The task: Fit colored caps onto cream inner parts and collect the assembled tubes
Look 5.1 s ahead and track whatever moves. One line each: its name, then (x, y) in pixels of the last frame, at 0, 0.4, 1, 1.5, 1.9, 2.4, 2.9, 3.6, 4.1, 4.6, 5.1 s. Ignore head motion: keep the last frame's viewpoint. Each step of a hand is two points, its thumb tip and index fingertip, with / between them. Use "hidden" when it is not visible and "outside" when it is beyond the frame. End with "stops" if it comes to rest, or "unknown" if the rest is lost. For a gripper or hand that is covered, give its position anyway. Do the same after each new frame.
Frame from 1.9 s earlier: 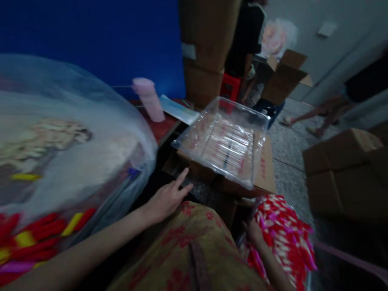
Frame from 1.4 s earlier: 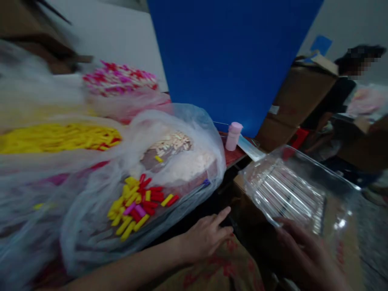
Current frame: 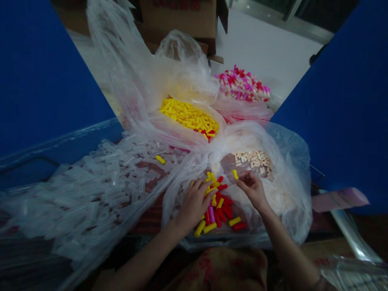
yellow cap: (235, 175) (224, 182) (223, 187) (226, 199) (203, 170) (220, 175) (218, 175) (223, 180) (220, 181) (208, 171) (210, 174)
red cap: hidden hidden (224, 179) (224, 179) (227, 177) (231, 175) (228, 172) (234, 181) (230, 182) (215, 171) (210, 179)
cream inner part: hidden hidden (234, 186) (219, 174) (209, 165) (222, 167) (218, 167) (229, 174) (225, 175) hidden hidden
cream inner part: hidden hidden hidden hidden hidden hidden (236, 162) (238, 178) (233, 180) hidden hidden
left hand: (214, 191)/(215, 187) (232, 185)/(229, 189) (227, 189)/(228, 191) (224, 202)/(226, 203) (204, 172)/(205, 173) (231, 178)/(227, 177) (228, 178)/(229, 178) (237, 182)/(231, 189) (233, 183)/(227, 189) (218, 175)/(214, 178) (214, 182)/(215, 177)
right hand: (234, 181)/(237, 179) (241, 168)/(238, 169) (239, 186)/(233, 186) (238, 201)/(228, 198) (223, 181)/(217, 180) (233, 171)/(231, 171) (238, 164)/(236, 165) (245, 179)/(234, 180) (238, 174)/(232, 175) (244, 161)/(244, 158) (245, 163)/(243, 162)

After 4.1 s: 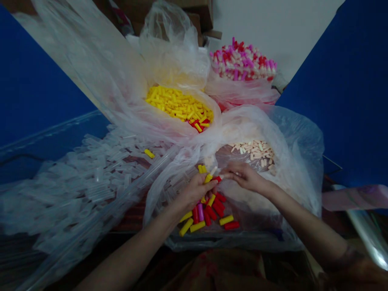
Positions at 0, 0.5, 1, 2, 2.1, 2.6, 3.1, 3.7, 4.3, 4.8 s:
yellow cap: (209, 178) (194, 167) (200, 170) (201, 178) (201, 179) (192, 169) (191, 170) (194, 173) (199, 177) (198, 195)
red cap: (218, 179) (201, 167) (199, 174) (204, 183) (203, 184) (193, 173) (194, 173) (198, 175) (202, 181) (201, 201)
yellow cap: hidden hidden hidden (213, 182) (213, 183) (202, 169) (200, 171) (205, 171) (210, 175) (209, 194)
yellow cap: hidden hidden hidden hidden hidden (211, 180) (214, 176) (216, 173) (220, 180) (220, 203)
cream inner part: (213, 171) hidden hidden hidden hidden (192, 161) (191, 160) (194, 163) (201, 166) (202, 183)
cream inner part: (222, 176) hidden hidden (206, 189) (206, 190) (189, 168) (196, 174) (198, 173) (205, 180) (208, 203)
cream inner part: hidden hidden hidden (221, 180) (220, 180) (208, 167) (201, 163) (205, 163) (212, 165) (213, 185)
cream inner part: hidden hidden hidden hidden hidden hidden hidden hidden (227, 175) (213, 177)
left hand: (220, 181)/(215, 187) (204, 172)/(201, 175) (203, 178)/(205, 172) (220, 186)/(207, 185) (220, 186)/(207, 185) (208, 175)/(199, 173) (209, 173)/(196, 174) (213, 174)/(203, 173) (219, 181)/(205, 178) (222, 201)/(205, 197)
right hand: (228, 170)/(223, 171) (242, 153)/(242, 150) (243, 156)/(241, 154) (223, 182)/(217, 183) (221, 181)/(216, 184) (215, 174)/(213, 174) (217, 178)/(216, 175) (240, 158)/(234, 154) (228, 176)/(221, 176) (230, 200)/(215, 200)

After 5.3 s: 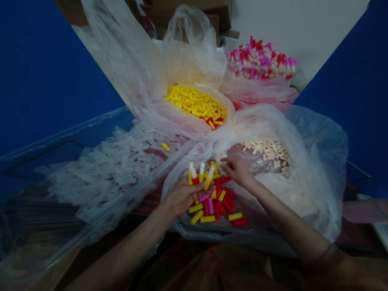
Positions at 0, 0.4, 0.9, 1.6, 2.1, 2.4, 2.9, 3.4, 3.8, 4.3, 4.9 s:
yellow cap: (190, 179) (194, 174) (199, 172) (214, 177) (210, 167) (209, 162) (207, 155) stops
red cap: (196, 180) (199, 175) (204, 174) (218, 182) (216, 171) (216, 166) (215, 159) stops
yellow cap: (201, 178) (204, 174) (209, 173) hidden hidden hidden (212, 156) stops
yellow cap: (207, 184) (208, 175) (212, 176) (226, 184) (220, 155) (217, 163) stops
yellow cap: hidden (218, 167) (227, 161) (240, 179) (253, 169) (253, 172) (249, 174) (248, 173) (224, 166) (219, 167) (224, 179)
cream inner part: (191, 167) (193, 163) (197, 162) (217, 167) hidden hidden hidden (213, 150) stops
cream inner part: (194, 173) (198, 167) (204, 165) (222, 175) hidden hidden hidden hidden hidden hidden hidden
cream inner part: (202, 168) (202, 165) (209, 165) (227, 175) hidden hidden hidden hidden hidden hidden hidden
cream inner part: (212, 172) (206, 164) (215, 164) (232, 178) hidden hidden hidden hidden hidden hidden hidden
cream inner part: hidden hidden hidden hidden hidden hidden hidden hidden hidden (237, 156) (231, 179)
left hand: (209, 186)/(208, 177) (210, 180)/(211, 169) (216, 178)/(215, 173) (232, 187)/(226, 185) (211, 155)/(216, 151) (211, 160)/(213, 151) (209, 162)/(209, 162) (216, 169)/(213, 164) (223, 171)/(227, 169) (220, 170)/(221, 172) (222, 181)/(227, 182)
right hand: (220, 166)/(218, 162) (217, 171)/(215, 166) (224, 165)/(224, 160) (230, 182)/(230, 183) (246, 169)/(246, 167) (250, 175)/(253, 172) (245, 175)/(248, 173) (240, 173)/(243, 169) (239, 156)/(235, 157) (236, 158)/(233, 158) (236, 181)/(226, 183)

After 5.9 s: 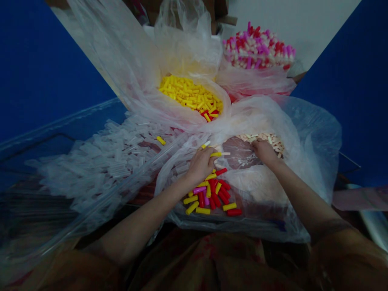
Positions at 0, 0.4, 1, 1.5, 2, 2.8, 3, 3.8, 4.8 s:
yellow cap: (216, 154) (217, 157) (221, 164) (224, 172) (205, 148) (207, 151) (207, 151) (207, 151) hidden
yellow cap: hidden hidden hidden hidden hidden hidden (217, 169) (225, 176) (210, 155)
cream inner part: (226, 154) (228, 156) (230, 164) hidden hidden hidden hidden hidden hidden
cream inner part: hidden (244, 146) hidden hidden hidden (238, 173) (238, 171) (237, 176) hidden
left hand: (213, 157)/(217, 156) (214, 160)/(218, 158) (216, 167)/(220, 166) (218, 177)/(223, 176) (201, 151)/(204, 145) (212, 171)/(215, 170) (219, 173)/(219, 167) (228, 179)/(227, 180) (211, 166)/(211, 165)
right hand: (253, 147)/(252, 147) (247, 149)/(242, 143) (233, 166)/(230, 162) (231, 173)/(226, 173) (242, 162)/(240, 160) (234, 175)/(236, 168) (236, 174)/(236, 168) (236, 177)/(234, 180) (255, 143)/(252, 142)

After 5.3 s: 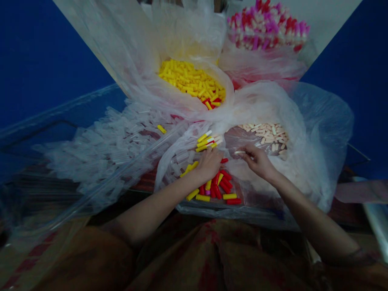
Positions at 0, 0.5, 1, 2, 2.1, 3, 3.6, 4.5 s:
red cap: (224, 161) (228, 160) (229, 161) (204, 137) (204, 137) (201, 140) stops
cream inner part: (239, 153) (236, 161) (238, 160) (209, 133) stops
cream inner part: hidden hidden hidden hidden hidden (244, 154) (236, 168) (233, 171)
left hand: (221, 164)/(220, 161) (235, 163)/(228, 161) (230, 163)/(231, 166) (203, 140)/(203, 136) (206, 145)/(207, 142) (211, 165)/(212, 163) (214, 173)/(217, 172) (221, 175)/(224, 175)
right hand: (238, 154)/(237, 156) (236, 161)/(233, 163) (240, 161)/(234, 161) (258, 130)/(256, 129) (256, 131)/(257, 129) (244, 158)/(244, 157) (237, 171)/(233, 170) (241, 175)/(231, 173)

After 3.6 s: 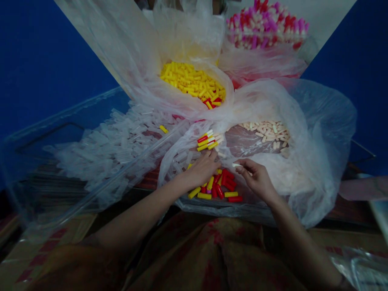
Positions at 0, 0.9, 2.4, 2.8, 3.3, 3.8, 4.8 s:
yellow cap: hidden (225, 168) (203, 142) (203, 142) (203, 142) (203, 142) hidden
yellow cap: hidden hidden hidden (211, 169) (223, 162) (223, 163) (201, 135)
cream inner part: (237, 166) (234, 169) (211, 137) (211, 137) hidden hidden hidden
cream inner part: hidden hidden hidden hidden (235, 156) (229, 160) (208, 132)
left hand: (215, 171)/(218, 170) (222, 172)/(225, 172) (213, 171)/(213, 166) (213, 170)/(214, 167) (222, 165)/(223, 159) (225, 165)/(226, 169) (200, 138)/(201, 136)
right hand: (237, 168)/(234, 168) (241, 172)/(231, 170) (260, 135)/(261, 135) (259, 138)/(259, 138) (238, 151)/(237, 155) (234, 159)/(229, 162) (257, 132)/(255, 133)

